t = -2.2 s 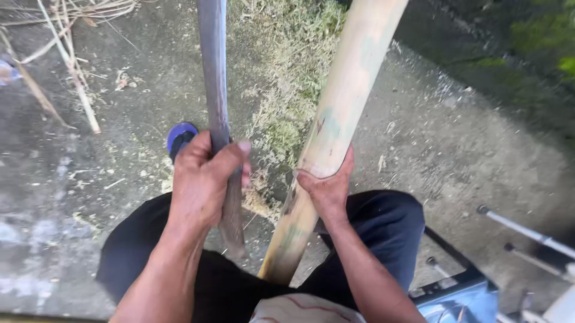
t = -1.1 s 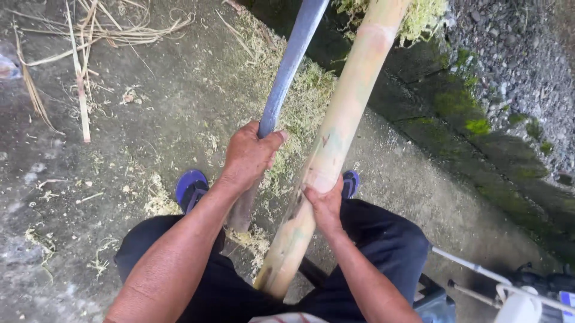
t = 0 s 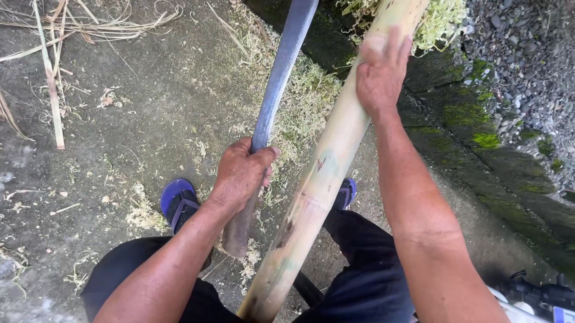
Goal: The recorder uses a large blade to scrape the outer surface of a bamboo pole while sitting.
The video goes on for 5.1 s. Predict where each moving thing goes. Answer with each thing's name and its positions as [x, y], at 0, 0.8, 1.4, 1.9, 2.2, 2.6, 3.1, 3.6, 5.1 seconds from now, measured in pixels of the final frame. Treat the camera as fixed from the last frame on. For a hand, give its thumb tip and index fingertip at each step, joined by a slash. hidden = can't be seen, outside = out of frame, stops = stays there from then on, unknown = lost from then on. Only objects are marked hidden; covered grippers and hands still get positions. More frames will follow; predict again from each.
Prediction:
machete with wooden handle: [267, 112] [267, 121] [271, 129] [300, 164] [314, 152] [316, 116] [296, 149] [287, 179] [285, 195]
left hand: [276, 151]/[270, 159] [277, 157]/[270, 160] [280, 160]/[273, 169] [288, 177]/[272, 180] [296, 159]/[277, 160] [305, 122]/[276, 117] [279, 155]/[244, 151] [269, 181]/[243, 177] [278, 197]/[241, 191]
right hand: [365, 64]/[361, 48] [284, 223]/[284, 221] [354, 135]/[369, 121] [374, 160]/[391, 116] [374, 165]/[387, 146] [384, 146]/[394, 130] [358, 178]/[374, 160] [341, 205]/[357, 193] [339, 222]/[354, 205]

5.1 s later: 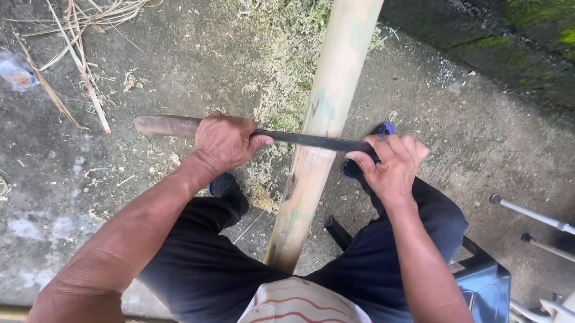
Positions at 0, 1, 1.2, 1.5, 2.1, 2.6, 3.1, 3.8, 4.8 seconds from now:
machete with wooden handle: [286, 137] [313, 40] [305, 84] [287, 163] outside [298, 15] [274, 143] [282, 133] [291, 97]
left hand: [274, 139]/[243, 141] [307, 47]/[273, 46] [298, 90]/[263, 94] [280, 167]/[249, 162] [284, 2]/[263, 21] [284, 28]/[270, 42] [259, 147]/[243, 147] [264, 135]/[245, 140] [275, 97]/[248, 109]
right hand: [348, 159]/[369, 141] [385, 64]/[404, 42] [374, 105]/[392, 87] [349, 183]/[365, 164] outside [367, 2]/outside [326, 161]/[342, 140] [333, 145]/[353, 127] [353, 109]/[369, 90]

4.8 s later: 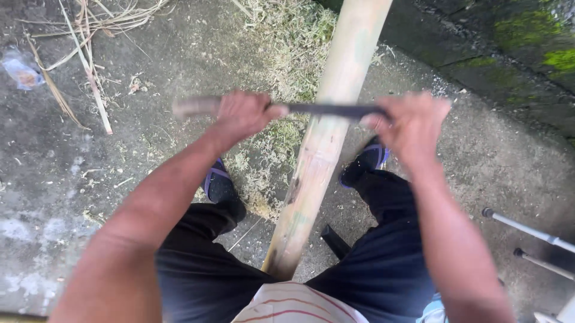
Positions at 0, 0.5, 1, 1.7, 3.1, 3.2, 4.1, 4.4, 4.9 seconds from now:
machete with wooden handle: [303, 109] [298, 138] [304, 95] [301, 119] [285, 159] [289, 153] [306, 135] [306, 137] [304, 144]
left hand: [287, 108]/[260, 118] [285, 141]/[254, 142] [294, 99]/[259, 107] [282, 123]/[255, 128] [268, 158]/[254, 163] [273, 155]/[258, 155] [296, 140]/[263, 135] [298, 139]/[262, 146] [288, 150]/[257, 151]
right hand: [363, 123]/[380, 104] [357, 154]/[375, 137] [369, 112]/[384, 96] [359, 131]/[376, 113] [332, 173]/[342, 154] [341, 166]/[355, 147] [363, 155]/[380, 138] [366, 152]/[375, 139] [358, 163]/[374, 146]

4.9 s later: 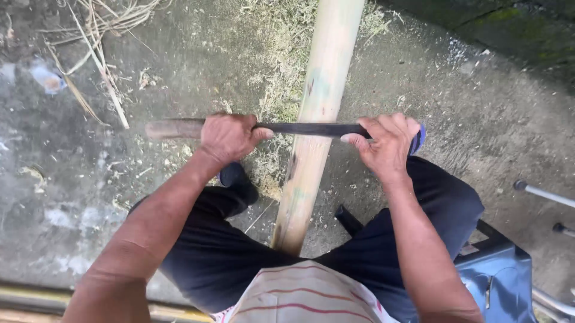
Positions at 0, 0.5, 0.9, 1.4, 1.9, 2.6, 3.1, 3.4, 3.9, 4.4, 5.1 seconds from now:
machete with wooden handle: [287, 127] [285, 120] [280, 104] [281, 118] [282, 137] [291, 62] [281, 99] [283, 98] [283, 110] [283, 109] [286, 105]
left hand: [271, 134]/[245, 137] [277, 127]/[249, 125] [270, 112]/[248, 115] [268, 125]/[250, 128] [269, 145]/[259, 151] [276, 69]/[244, 76] [268, 96]/[235, 107] [271, 98]/[239, 100] [279, 100]/[248, 99] [274, 103]/[245, 109] [266, 112]/[243, 115]
right hand: [341, 142]/[359, 125] [345, 137]/[362, 119] [339, 114]/[355, 100] [329, 118]/[341, 102] [325, 137]/[333, 117] [350, 72]/[367, 70] [342, 108]/[359, 101] [343, 113]/[359, 105] [338, 129]/[354, 118] [339, 122]/[354, 116] [343, 112]/[362, 104]

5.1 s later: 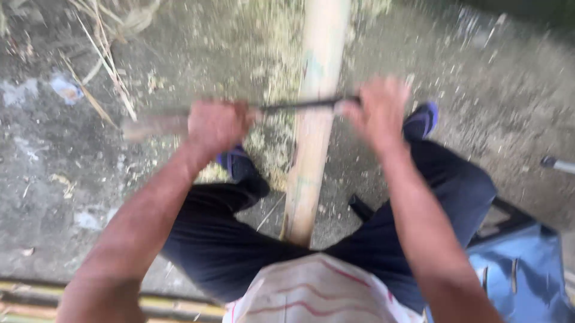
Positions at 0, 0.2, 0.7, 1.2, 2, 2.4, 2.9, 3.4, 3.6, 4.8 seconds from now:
machete with wooden handle: [279, 108] [280, 139] [276, 139] [276, 134] [283, 131] [283, 95] [281, 130] [275, 93] [236, 45] [142, 10]
thick bamboo pole: [323, 54] [323, 54] [323, 54] [323, 54] [323, 54] [323, 54] [323, 54] [323, 54] [323, 54] [318, 19]
left hand: [259, 116]/[236, 120] [261, 149]/[247, 146] [237, 132]/[226, 129] [235, 128]/[226, 126] [242, 124]/[233, 119] [241, 117]/[237, 112] [240, 125]/[236, 117] [260, 107]/[255, 104] [228, 80]/[223, 75] [173, 46]/[175, 55]
right hand: [336, 110]/[356, 101] [343, 144]/[361, 138] [358, 140]/[357, 122] [364, 147]/[363, 127] [365, 146]/[368, 136] [379, 101]/[379, 94] [371, 142]/[369, 127] [354, 72]/[361, 71] [329, 27]/outside outside

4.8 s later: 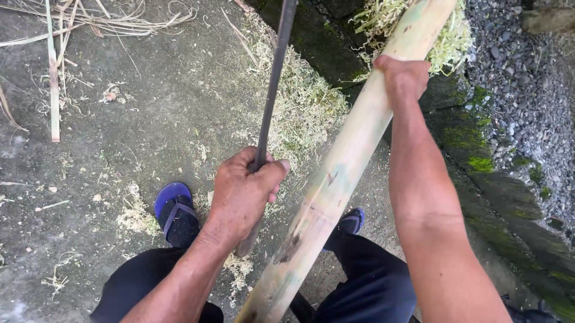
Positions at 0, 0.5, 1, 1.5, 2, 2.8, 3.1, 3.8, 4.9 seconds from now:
machete with wooden handle: [266, 121] [284, 118] [290, 124] [288, 151] [274, 147] [299, 137] [307, 133] [313, 139] [327, 149]
thick bamboo pole: [349, 153] [355, 156] [367, 167] [370, 183] [371, 188] [392, 172] [401, 171] [388, 160] [392, 159]
left hand: [285, 165]/[276, 169] [302, 170]/[294, 172] [303, 183]/[297, 184] [306, 196]/[300, 194] [293, 192]/[286, 191] [309, 198]/[300, 198] [308, 192]/[301, 192] [317, 190]/[311, 194] [325, 185]/[304, 177]
right hand: [374, 63]/[406, 68] [380, 91]/[388, 94] [336, 184]/[350, 173] [307, 240]/[318, 226] [383, 219]/[379, 224] [358, 178]/[326, 161] [359, 189]/[332, 169] [327, 176]/[348, 157] [337, 181]/[350, 162]

